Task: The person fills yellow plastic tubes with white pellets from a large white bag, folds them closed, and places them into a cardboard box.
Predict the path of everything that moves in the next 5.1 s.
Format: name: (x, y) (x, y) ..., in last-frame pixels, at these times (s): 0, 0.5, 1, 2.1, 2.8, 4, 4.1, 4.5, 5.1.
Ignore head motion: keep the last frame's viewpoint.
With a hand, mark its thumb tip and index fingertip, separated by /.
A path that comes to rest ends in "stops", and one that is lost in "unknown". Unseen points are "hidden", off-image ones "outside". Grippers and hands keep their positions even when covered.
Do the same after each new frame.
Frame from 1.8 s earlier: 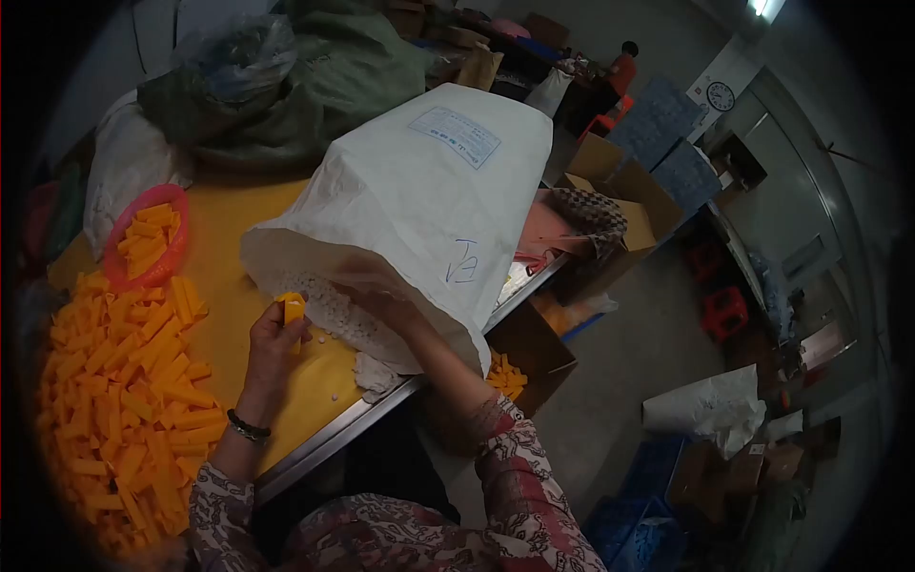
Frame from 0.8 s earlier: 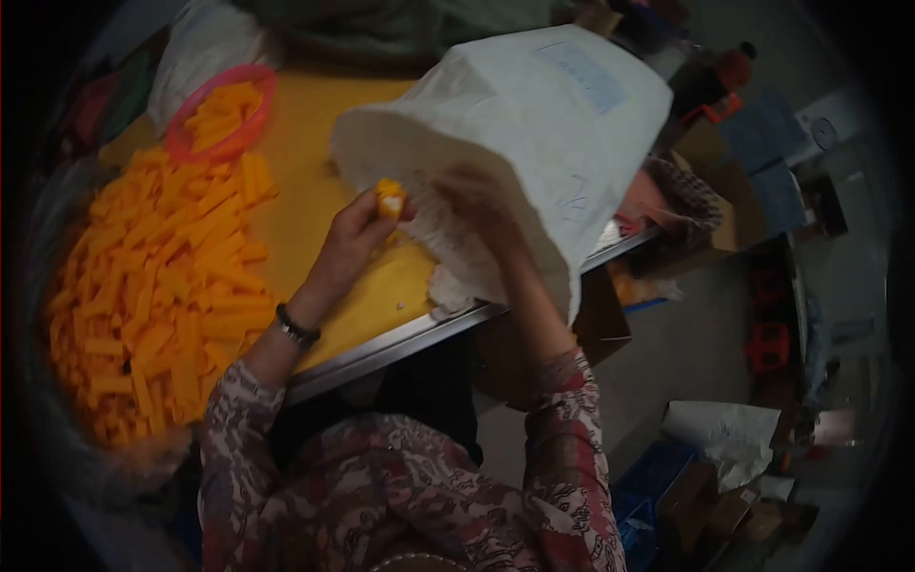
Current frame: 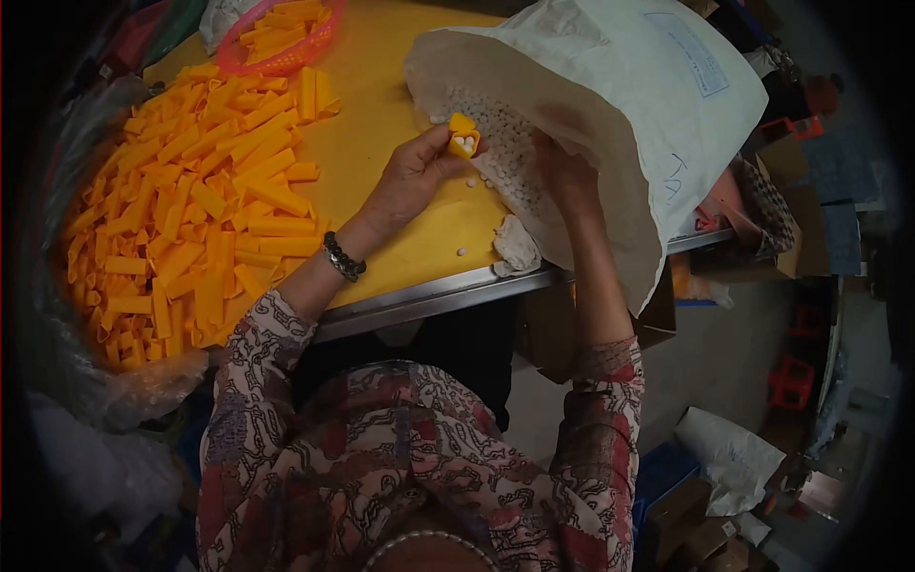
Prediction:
yellow plastic tube: (462, 139) (463, 147) (483, 155) (445, 150) (420, 155) (448, 182) (442, 187) (434, 193) hidden
left hand: (467, 159)/(484, 137) (457, 162)/(472, 139) (462, 170)/(475, 150) (447, 173)/(451, 154) (426, 171)/(437, 151) (448, 203)/(467, 183) (444, 199)/(464, 180) (444, 197)/(460, 183) (329, 123)/(343, 107)
right hand: (532, 128)/(542, 117) (489, 153)/(479, 153) (496, 145)/(479, 150) (482, 147)/(469, 149) (541, 140)/(538, 134) (482, 154)/(461, 150) (481, 163)/(463, 155) (470, 203)/(459, 179) (575, 324)/(572, 312)

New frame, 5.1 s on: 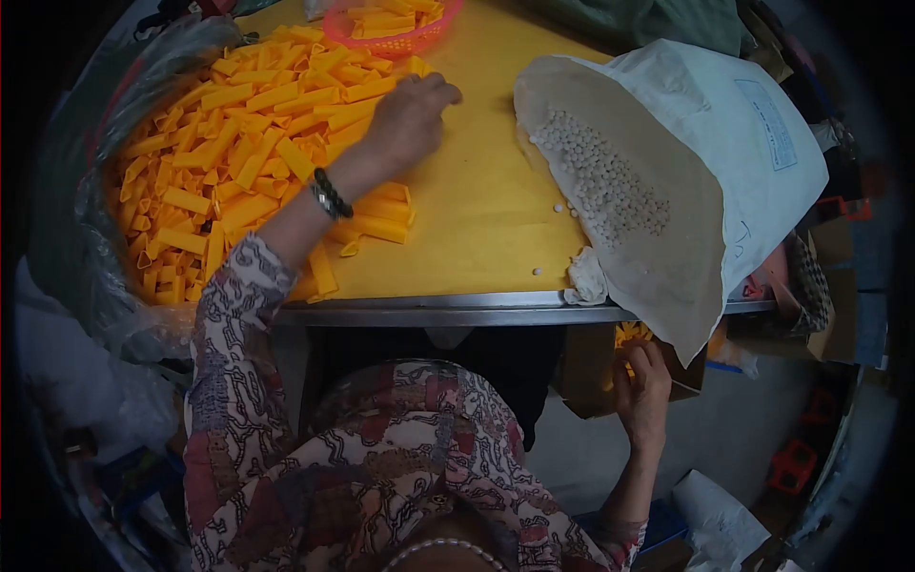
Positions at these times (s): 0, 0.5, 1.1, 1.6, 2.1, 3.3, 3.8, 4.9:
yellow plastic tube: (417, 67) (450, 97) (583, 172) (602, 168) (598, 162) (588, 164) (533, 171) (556, 181)
left hand: (438, 117)/(455, 106) (434, 92)/(451, 80) (559, 181)/(566, 166) (590, 179)/(595, 155) (589, 183)/(591, 162) (582, 189)/(587, 169) (527, 197)/(538, 178) (537, 190)/(553, 168)
right hand: (625, 361)/(625, 350) (604, 305)/(607, 290) (606, 201)/(617, 176) (626, 177)/(625, 165) (609, 170)/(615, 149) (625, 177)/(624, 171) (614, 174)/(614, 163) (581, 175)/(566, 175)

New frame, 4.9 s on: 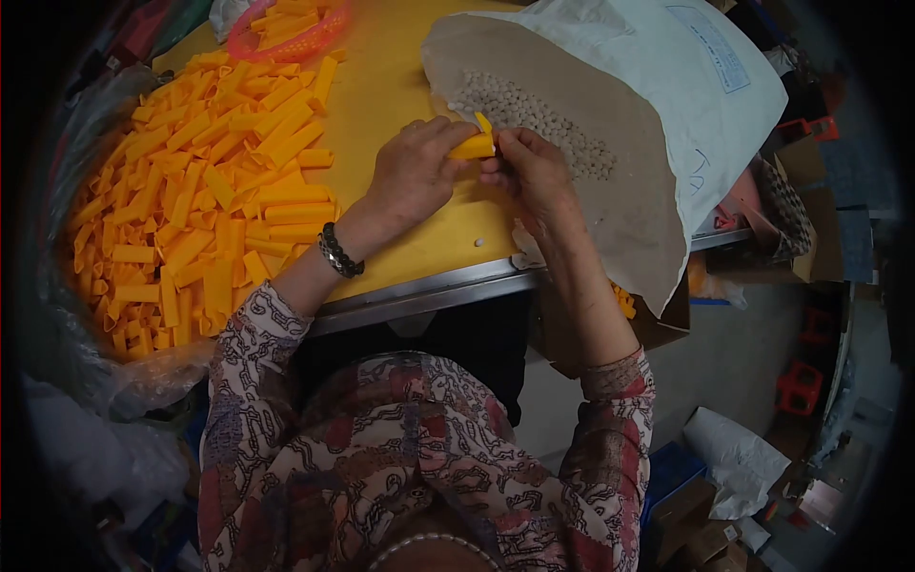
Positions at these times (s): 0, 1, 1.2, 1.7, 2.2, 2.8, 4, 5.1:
yellow plastic tube: (472, 144) (467, 164) (466, 167) (461, 179) (484, 212) (550, 321) hidden hidden
yellow plastic tube: (300, 232) (300, 232) (300, 232) (300, 232) (300, 232) (300, 232) (421, 155) (453, 139)
left hand: (458, 159)/(469, 132) (467, 195)/(484, 161) (469, 197)/(483, 161) (473, 197)/(484, 162) (491, 227)/(484, 198) (398, 269)/(402, 244) (415, 191)/(418, 143) (452, 166)/(450, 136)
right hand: (502, 132)/(486, 136) (504, 126)/(477, 133) (509, 140)/(488, 138) (488, 185)/(486, 170) (495, 219)/(506, 195) (563, 319)/(566, 296) (488, 188)/(485, 174) (514, 163)/(516, 155)

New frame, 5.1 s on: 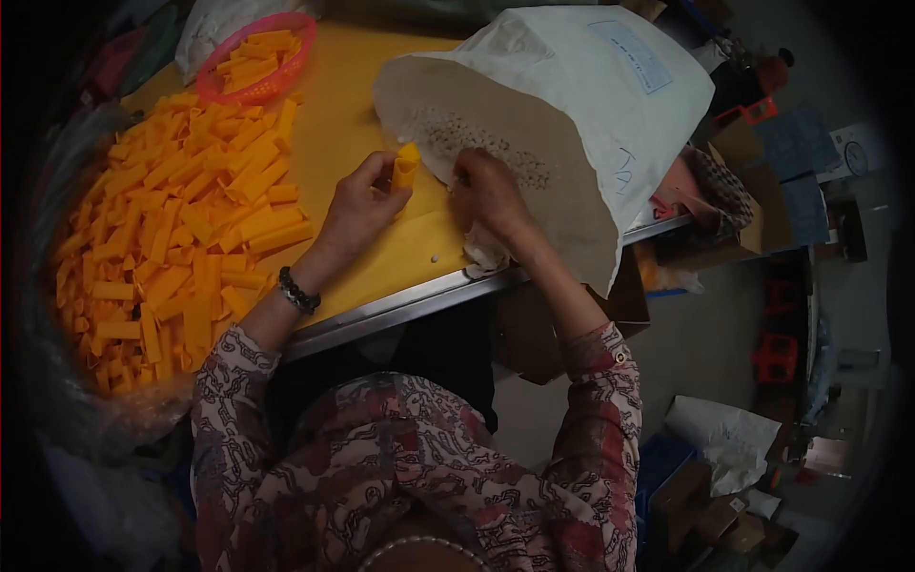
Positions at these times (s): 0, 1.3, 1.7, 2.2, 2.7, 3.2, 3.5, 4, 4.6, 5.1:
yellow plastic tube: (405, 167) (476, 149) (472, 147) (470, 149) (462, 151) (464, 160) (446, 157) (419, 172) (404, 171) (407, 182)
left hand: (406, 191)/(402, 164) (478, 166)/(472, 142) (474, 168)/(470, 147) (479, 172)/(478, 148) (465, 175)/(471, 147) (468, 182)/(472, 152) (449, 181)/(454, 152) (424, 194)/(428, 165) (408, 193)/(413, 166) (408, 203)/(413, 175)
right hand: (459, 184)/(460, 177) (502, 147)/(505, 133) (498, 147)/(497, 129) (486, 150)/(482, 137) (490, 149)/(493, 147) (475, 134)/(471, 147) (483, 141)/(480, 150) (491, 151)/(491, 133) (437, 238)/(441, 229) (475, 183)/(476, 170)

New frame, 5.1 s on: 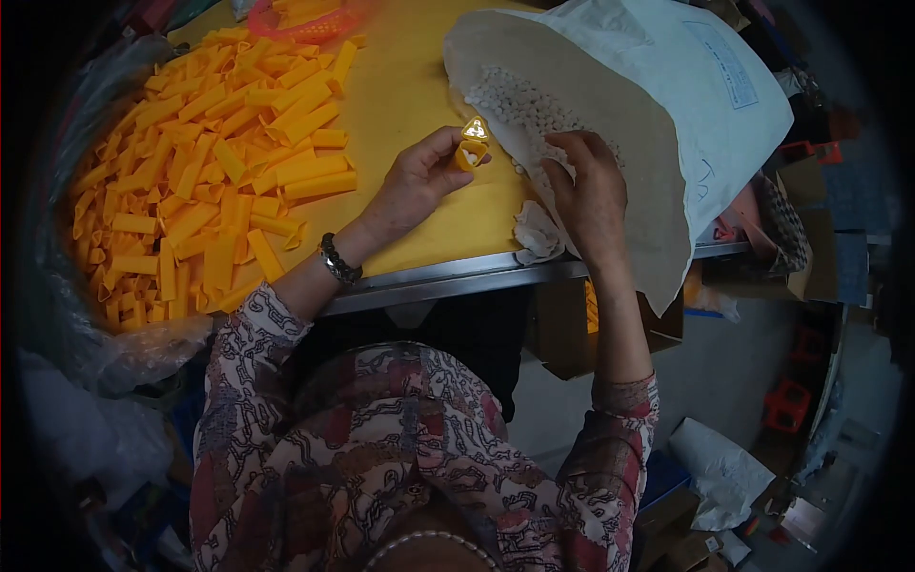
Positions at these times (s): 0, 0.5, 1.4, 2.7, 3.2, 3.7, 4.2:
yellow plastic tube: (472, 147) (480, 166) (479, 185) hidden hidden hidden hidden
yellow plastic tube: (320, 186) (320, 186) (320, 186) (357, 174) (414, 177) (434, 179) (443, 167)
left hand: (470, 171)/(480, 141) (475, 184)/(492, 164) (490, 198)/(483, 171) (353, 194)/(348, 171) (417, 202)/(408, 175) (436, 201)/(421, 180) (444, 186)/(441, 163)
right hand: (547, 163)/(550, 149) (505, 175)/(507, 150) (515, 202)/(520, 176) (525, 175)/(520, 171) (516, 169)/(513, 165) (520, 166)/(516, 164) (515, 179)/(512, 178)

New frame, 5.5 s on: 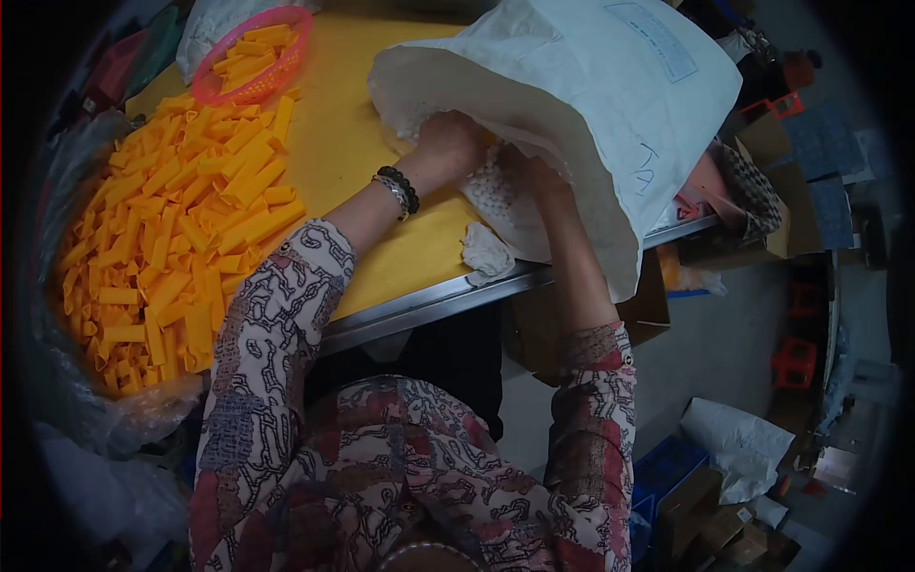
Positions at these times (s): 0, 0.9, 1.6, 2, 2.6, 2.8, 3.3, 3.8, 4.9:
yellow plastic tube: (488, 139) (474, 139) (459, 142) (468, 136) (471, 136) (471, 136) (462, 136) (459, 138) (413, 185)
large white bag of pellets: (566, 114) (554, 120) (563, 117) (560, 114) (555, 116) (554, 117) (552, 116) (553, 116) (531, 123)
left hand: (480, 147)/(473, 135) (483, 156)/(480, 136) (465, 162)/(468, 141) (468, 154)/(466, 133) (470, 154)/(469, 131) (468, 155)/(466, 132) (465, 159)/(468, 135) (463, 162)/(466, 136) (425, 205)/(434, 174)
right hand: (506, 146)/(509, 127) (480, 134)/(484, 118) (487, 138)/(490, 126) (497, 117)/(499, 106) (485, 120)/(488, 111) (487, 121)/(488, 111) (478, 125)/(479, 118) (475, 126)/(479, 122) (441, 199)/(434, 171)

